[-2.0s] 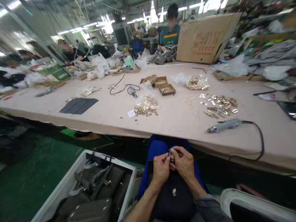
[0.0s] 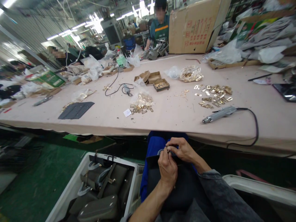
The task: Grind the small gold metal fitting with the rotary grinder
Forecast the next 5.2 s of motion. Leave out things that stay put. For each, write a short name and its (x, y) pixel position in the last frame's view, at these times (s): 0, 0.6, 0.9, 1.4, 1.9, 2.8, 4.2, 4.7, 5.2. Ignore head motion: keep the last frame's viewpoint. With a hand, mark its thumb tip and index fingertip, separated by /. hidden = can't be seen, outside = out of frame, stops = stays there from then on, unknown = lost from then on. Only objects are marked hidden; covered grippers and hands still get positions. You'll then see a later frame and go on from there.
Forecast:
small gold metal fitting: (168, 150) (165, 146) (164, 144) (164, 144) (163, 145) (164, 148) (161, 145) stops
grey corded rotary grinder: (220, 114) (220, 114) (220, 114) (220, 114) (220, 114) (220, 114) (220, 114) (223, 109) (227, 103)
left hand: (169, 154)/(171, 148) (167, 148)/(168, 145) (164, 146)/(167, 143) (166, 146)/(167, 145) (165, 145)/(168, 147) (164, 146)/(168, 151) (162, 144)/(167, 148) (162, 144)/(166, 149) (161, 142)/(166, 149)
right hand: (169, 146)/(167, 148) (164, 143)/(163, 146) (164, 141)/(162, 143) (164, 141)/(162, 143) (164, 140)/(162, 143) (162, 144)/(162, 146) unknown

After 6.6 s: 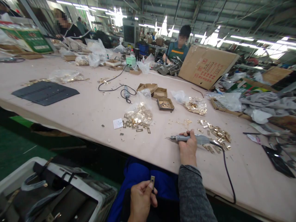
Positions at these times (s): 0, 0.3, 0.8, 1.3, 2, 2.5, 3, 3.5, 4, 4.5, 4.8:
grey corded rotary grinder: (190, 139) (190, 139) (191, 140) (192, 141) (192, 142) (193, 142) (192, 144) (193, 145) (193, 146) (193, 147) (194, 160)
right hand: (192, 128)/(191, 133) (191, 128)/(191, 132) (193, 129)/(192, 133) (195, 130)/(193, 135) (194, 131)/(194, 135) (195, 131)/(193, 135) (193, 133)/(193, 137) (193, 135)/(194, 139) (194, 137)/(193, 141) (195, 140)/(195, 143) (195, 152)/(195, 155)

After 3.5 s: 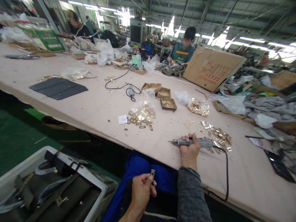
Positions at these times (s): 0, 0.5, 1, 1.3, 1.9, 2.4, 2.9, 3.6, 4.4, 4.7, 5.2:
small gold metal fitting: (153, 173) (153, 174) (153, 174) (154, 175) (153, 180) (154, 181) (155, 182) (155, 185) stops
grey corded rotary grinder: (193, 143) (193, 144) (193, 145) (193, 155) (189, 175) (189, 176) (190, 179) (193, 182) (193, 183) (193, 183) (195, 185)
left hand: (154, 173)/(156, 183) (154, 174)/(156, 183) (155, 173)/(156, 183) (155, 175)/(157, 185) (154, 179)/(157, 193) (156, 178)/(157, 192) (156, 179)/(157, 193) (156, 181)/(158, 197) stops
right hand: (194, 134)/(194, 138) (194, 135)/(194, 139) (195, 138)/(195, 142) (194, 148)/(194, 152) (188, 170)/(187, 171) (188, 172)/(187, 172) (189, 177)/(188, 175) (186, 178)/(187, 174) (186, 178)/(187, 177) (186, 179)/(186, 178) (188, 180)/(189, 180)

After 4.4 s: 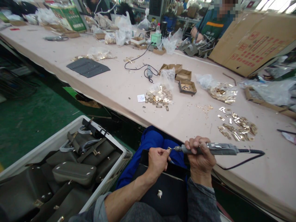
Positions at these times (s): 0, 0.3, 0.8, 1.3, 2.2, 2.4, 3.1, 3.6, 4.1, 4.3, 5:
grey corded rotary grinder: (207, 149) (208, 149) (209, 150) (208, 148) (205, 150) (212, 150) (207, 156) (205, 154) (204, 154) (205, 154) (212, 155)
right hand: (201, 145)/(202, 145) (201, 145)/(201, 145) (203, 145)/(204, 146) (200, 144)/(200, 145) (188, 144)/(191, 145) (203, 141)/(203, 145) (203, 145)/(204, 150) (201, 144)/(203, 149) (200, 144)/(202, 148) (201, 144)/(203, 148) (212, 145)/(212, 151)

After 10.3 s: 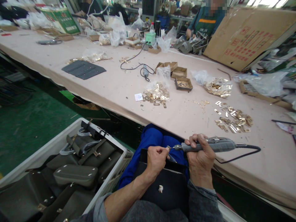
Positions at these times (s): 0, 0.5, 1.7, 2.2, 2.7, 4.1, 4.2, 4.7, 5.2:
grey corded rotary grinder: (206, 145) (205, 145) (206, 147) (204, 148) (208, 148) (209, 150) stops
right hand: (199, 136)/(202, 139) (198, 136)/(202, 139) (196, 138)/(201, 140) (189, 137)/(192, 140) (194, 138)/(197, 141) (197, 139)/(201, 143) (197, 140)/(200, 143) (197, 140)/(200, 144) (195, 140)/(198, 144)

